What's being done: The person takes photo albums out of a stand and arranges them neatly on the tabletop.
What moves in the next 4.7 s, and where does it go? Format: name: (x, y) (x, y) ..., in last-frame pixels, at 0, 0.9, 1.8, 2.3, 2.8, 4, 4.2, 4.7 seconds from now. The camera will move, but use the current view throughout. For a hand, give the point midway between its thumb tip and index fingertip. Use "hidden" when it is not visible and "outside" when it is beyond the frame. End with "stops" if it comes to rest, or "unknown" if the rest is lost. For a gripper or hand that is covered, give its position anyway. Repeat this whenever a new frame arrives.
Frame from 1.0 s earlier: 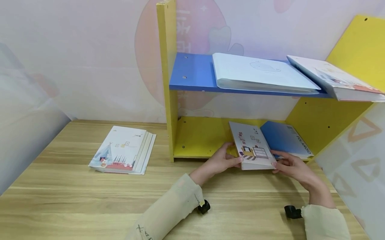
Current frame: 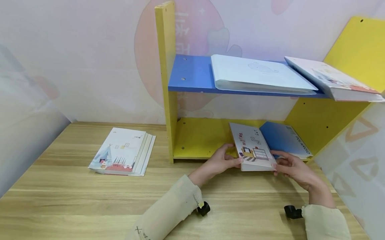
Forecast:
white album with yellow armchair illustration: (252, 147) (254, 144) (256, 142) (253, 142) (247, 143) (235, 151) (234, 153) (232, 158)
left hand: (234, 152) (234, 150) (234, 148) (230, 149) (225, 152) (212, 160) (210, 161) (206, 163)
right hand: (266, 157) (269, 156) (270, 155) (268, 155) (263, 156) (249, 164) (247, 166) (245, 170)

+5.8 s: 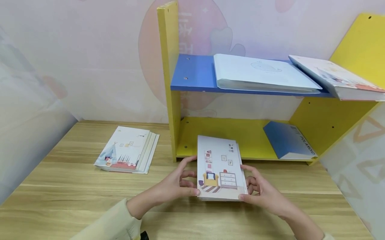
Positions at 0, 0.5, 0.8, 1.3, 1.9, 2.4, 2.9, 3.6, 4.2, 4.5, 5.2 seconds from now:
white album with yellow armchair illustration: (220, 167) (212, 175) (208, 177) (198, 184) (184, 188) (173, 188) (156, 192) (135, 198) (125, 199) (118, 199) (111, 198)
left hand: (194, 172) (186, 177) (182, 179) (171, 186) (155, 188) (143, 189) (128, 192) (106, 197) (93, 198) (87, 197) (81, 195)
right hand: (234, 179) (227, 185) (223, 186) (212, 192) (200, 197) (189, 195) (173, 200) (155, 206) (143, 207) (137, 209) (130, 208)

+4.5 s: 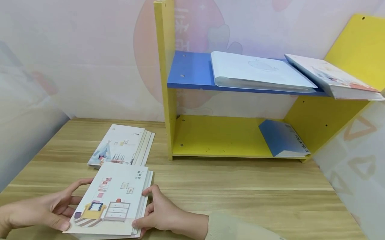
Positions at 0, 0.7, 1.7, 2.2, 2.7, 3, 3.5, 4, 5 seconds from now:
white album with yellow armchair illustration: (113, 199) (105, 198) (101, 200) (102, 202) stops
left hand: (80, 197) (74, 195) (69, 197) unknown
right hand: (132, 208) (125, 208) (130, 210) (127, 210) (127, 213) (129, 212) (138, 200) (152, 186) (192, 161)

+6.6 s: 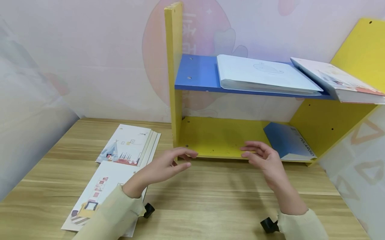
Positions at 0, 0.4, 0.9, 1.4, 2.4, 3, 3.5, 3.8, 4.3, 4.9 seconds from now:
left hand: (189, 160) (200, 159) (215, 158) (235, 159) (262, 160) (270, 157) (274, 156) (274, 157) (276, 160) (278, 165)
right hand: (239, 148) (253, 147) (274, 144) (296, 143) (315, 150) (312, 154) (304, 155) (303, 156) (304, 156) (308, 157)

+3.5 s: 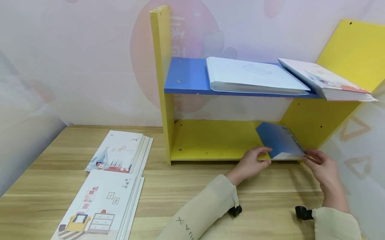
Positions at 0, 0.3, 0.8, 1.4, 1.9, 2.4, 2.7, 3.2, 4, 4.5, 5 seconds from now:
blue Polaroid album: (280, 141) (280, 141) (282, 142) (282, 144) (282, 145) (283, 145) (283, 145) (283, 147) (285, 150) (285, 151) (279, 148)
left hand: (267, 156) (267, 157) (269, 159) (272, 164) (266, 160) (269, 154) (269, 155) (268, 157) (267, 159) (265, 158) (260, 155)

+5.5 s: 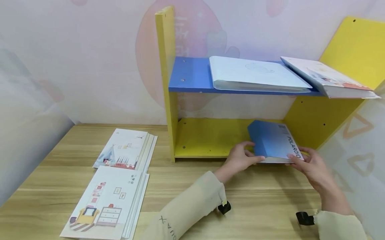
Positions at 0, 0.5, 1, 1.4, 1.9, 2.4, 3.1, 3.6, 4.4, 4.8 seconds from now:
blue Polaroid album: (274, 141) (270, 140) (263, 139) (256, 142) (249, 145) (242, 148) (232, 155) (226, 160) (213, 169) (204, 175)
left hand: (255, 151) (247, 151) (239, 151) (232, 154) (224, 158) (216, 161) (206, 169) (200, 174) (188, 183) (179, 188)
right hand: (287, 152) (282, 151) (275, 152) (268, 156) (260, 160) (253, 163) (244, 170) (238, 176) (224, 186) (215, 189)

